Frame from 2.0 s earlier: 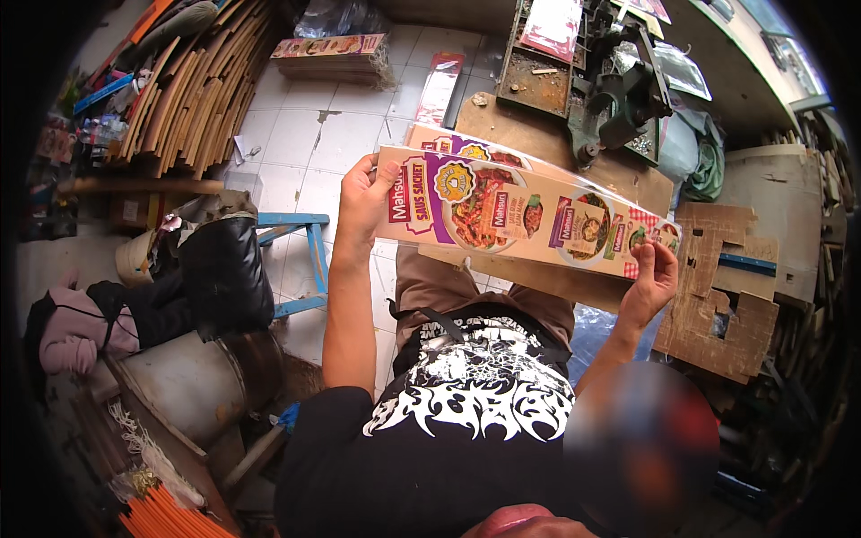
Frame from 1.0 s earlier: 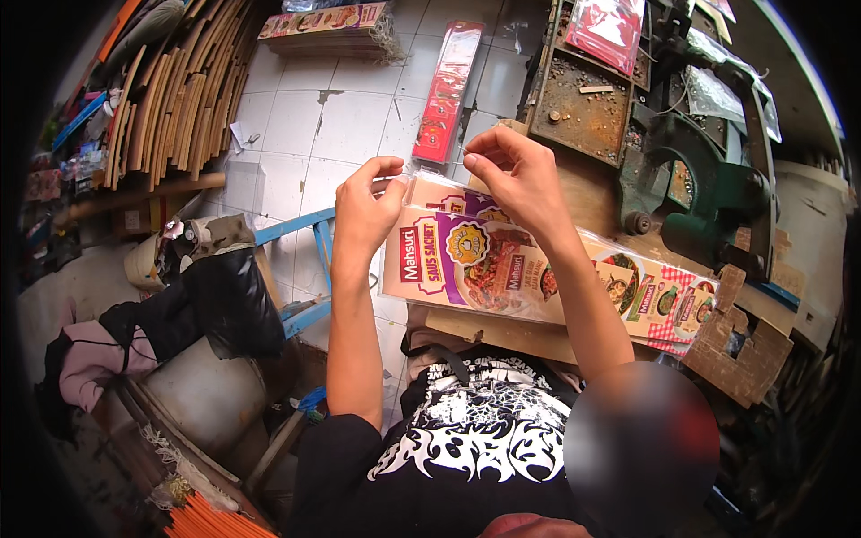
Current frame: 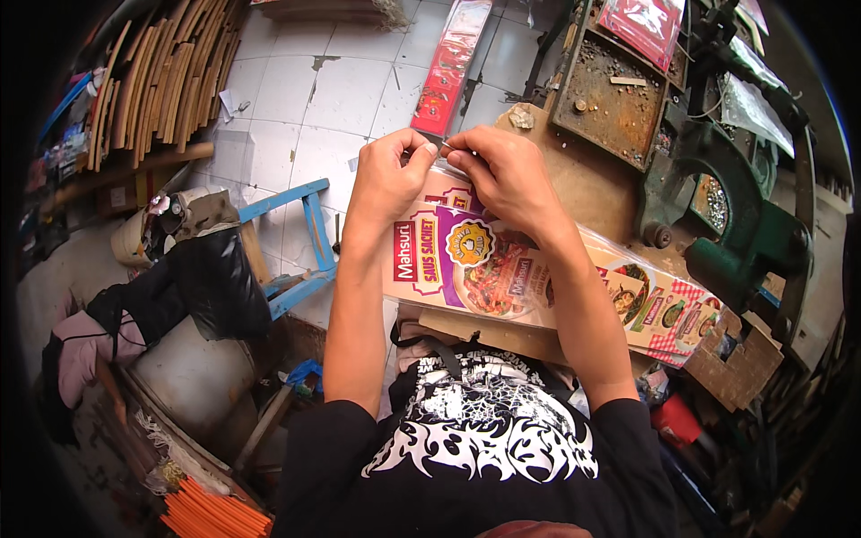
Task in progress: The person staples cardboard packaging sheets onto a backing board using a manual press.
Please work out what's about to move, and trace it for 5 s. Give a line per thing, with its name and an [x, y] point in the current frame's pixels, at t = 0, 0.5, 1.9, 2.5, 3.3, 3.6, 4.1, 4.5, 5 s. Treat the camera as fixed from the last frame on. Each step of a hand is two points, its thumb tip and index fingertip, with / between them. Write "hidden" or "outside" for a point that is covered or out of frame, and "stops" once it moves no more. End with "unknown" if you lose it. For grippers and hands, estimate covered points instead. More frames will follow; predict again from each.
left hand: [428, 147]/[427, 155] [429, 146]/[426, 152] [430, 143]/[427, 147] [430, 142]/[425, 144] [429, 141]/[424, 146] [431, 140]/[424, 143] [437, 141]/[434, 143] stops

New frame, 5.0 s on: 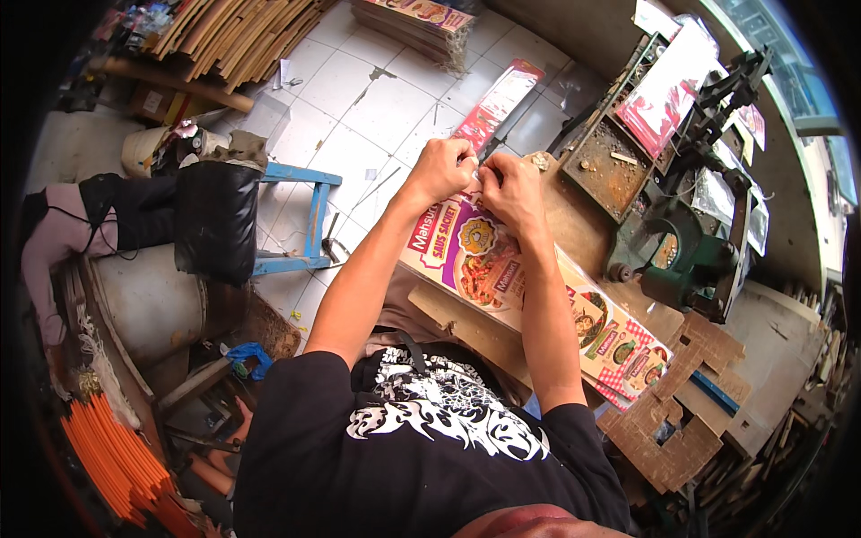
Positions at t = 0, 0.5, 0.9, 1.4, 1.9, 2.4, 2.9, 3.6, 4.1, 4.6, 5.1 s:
left hand: [470, 158]/[471, 158] [472, 157]/[470, 157] [472, 156]/[470, 156] [473, 155]/[472, 154] [471, 155]/[470, 154] [471, 155]/[469, 155] [472, 155]/[470, 155] [476, 153]/[475, 155] [481, 168]/[471, 161] [468, 143]/[455, 136] [400, 180]/[398, 183]
right hand: [485, 169]/[488, 169] [487, 170]/[490, 169] [495, 171]/[499, 171] [488, 167]/[490, 162] [486, 167]/[490, 166] [485, 166]/[490, 165] [485, 165]/[491, 164] [500, 161]/[504, 162] [496, 160]/[498, 162] stops

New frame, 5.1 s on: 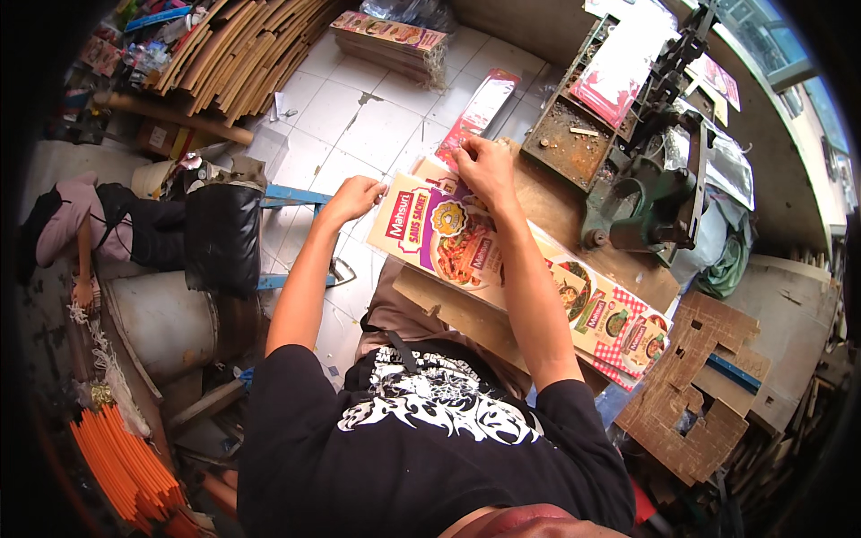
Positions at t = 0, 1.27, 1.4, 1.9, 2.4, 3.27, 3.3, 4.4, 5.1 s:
printed Mahsuri cardboard sheet with grey back: [500, 265] [500, 265] [500, 265] [500, 265] [500, 265] [500, 265] [500, 265] [500, 265] [542, 287]
stack of printed Mahsuri cardboard sheets: [526, 252] [526, 252] [526, 252] [526, 252] [526, 252] [526, 252] [526, 252] [526, 252] [538, 284]
left hand: [383, 186]/[383, 190] [436, 147]/[429, 147] [436, 144]/[427, 146] [421, 136]/[416, 141] [378, 125]/[390, 134] [363, 342]/[366, 339] [363, 340]/[367, 337] [359, 212]/[363, 186] [393, 178]/[386, 161]
right hand: [459, 150]/[462, 151] [457, 150]/[460, 151] [457, 151]/[460, 151] [456, 150]/[459, 150] [455, 148]/[459, 147] [563, 126]/[572, 130] [564, 129]/[572, 132] [642, 353]/[664, 349] [633, 365]/[652, 356]

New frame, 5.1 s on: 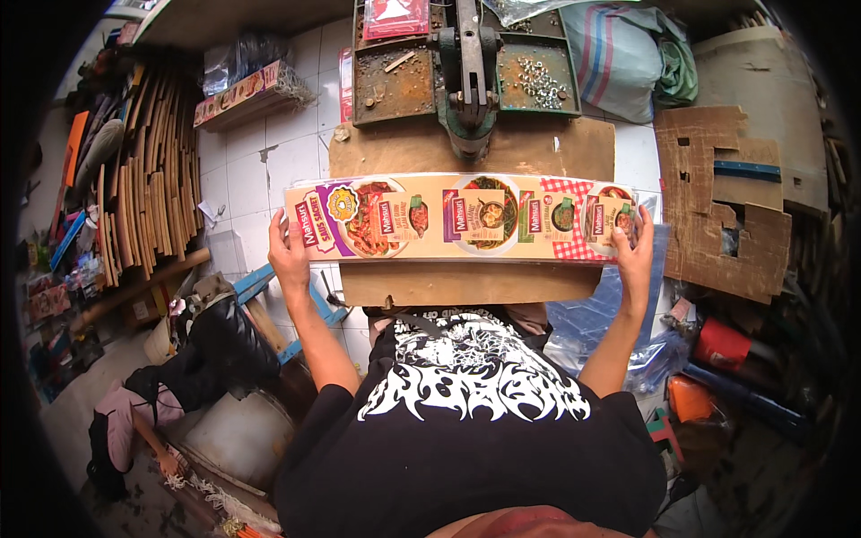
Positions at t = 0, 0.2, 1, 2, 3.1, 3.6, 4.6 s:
printed Mahsuri cardboard sheet with grey back: [464, 218] [459, 219] [426, 242] [440, 239] [454, 234] [460, 227] [460, 222]
stack of printed Mahsuri cardboard sheets: [464, 215] [461, 218] [439, 208] [450, 198] [465, 218] [460, 229] [460, 224]
left hand: [290, 222]/[281, 211] [300, 200]/[302, 195] [278, 243]/[279, 217] [271, 213]/[276, 214] [316, 207]/[318, 216] [315, 207]/[312, 211] [315, 203]/[318, 207]
right hand: [618, 227]/[635, 206] [625, 211]/[624, 200] [673, 232]/[668, 197] [673, 204]/[668, 194] [636, 198]/[626, 212] [572, 137]/[579, 119] [552, 49]/[551, 44]

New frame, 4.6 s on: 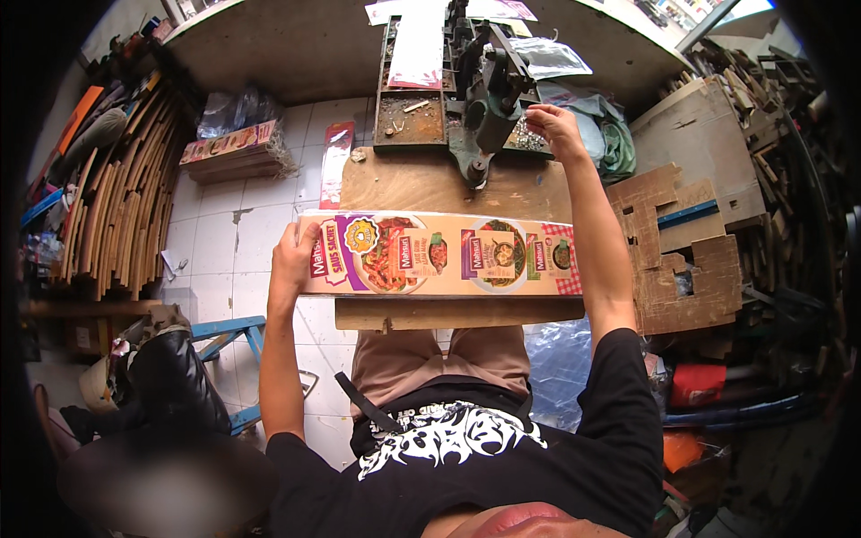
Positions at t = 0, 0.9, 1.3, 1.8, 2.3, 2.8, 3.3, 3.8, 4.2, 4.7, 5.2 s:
printed Mahsuri cardboard sheet with grey back: [455, 254] [454, 253] [454, 253] [456, 252] [455, 252] [456, 252] [453, 252] [456, 259] [455, 257] [455, 259] [448, 299]
left hand: [313, 222]/[310, 235] [313, 224]/[309, 236] [313, 223]/[309, 239] [315, 223]/[309, 237] [315, 222]/[311, 239] [315, 224]/[310, 239] [312, 223]/[304, 232] [308, 241]/[290, 236] [304, 244]/[291, 239] [286, 233]/[294, 223] [249, 305]/[229, 262]
right hand: [529, 110]/[527, 108] [539, 112]/[533, 106] [540, 110]/[532, 108] [531, 115]/[525, 117] [483, 163]/[482, 159] [482, 170]/[476, 162] [495, 175]/[492, 165] [612, 253]/[619, 253] [611, 251]/[614, 254] [611, 250]/[614, 250] [701, 314]/[685, 316]

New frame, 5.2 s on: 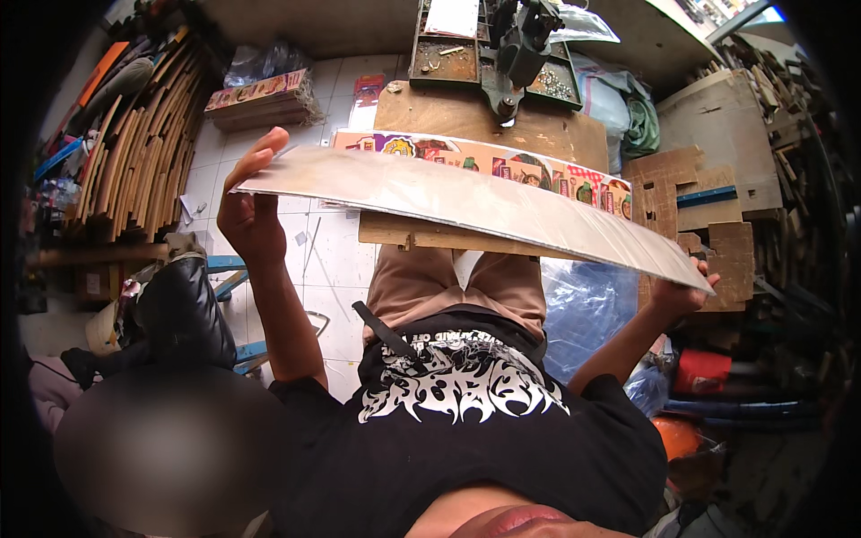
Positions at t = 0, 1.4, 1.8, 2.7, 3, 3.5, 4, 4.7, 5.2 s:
printed Mahsuri cardboard sheet with grey back: [478, 204] [531, 219] [528, 199] stops
left hand: [284, 187]/[270, 146] [480, 131]/[479, 125] [481, 127]/[483, 128] [484, 129]/[485, 129] [482, 123]/[487, 128] stops
right hand: [715, 275]/[700, 273] [575, 246]/[576, 272] [575, 233]/[582, 260] [579, 234]/[589, 261] stops

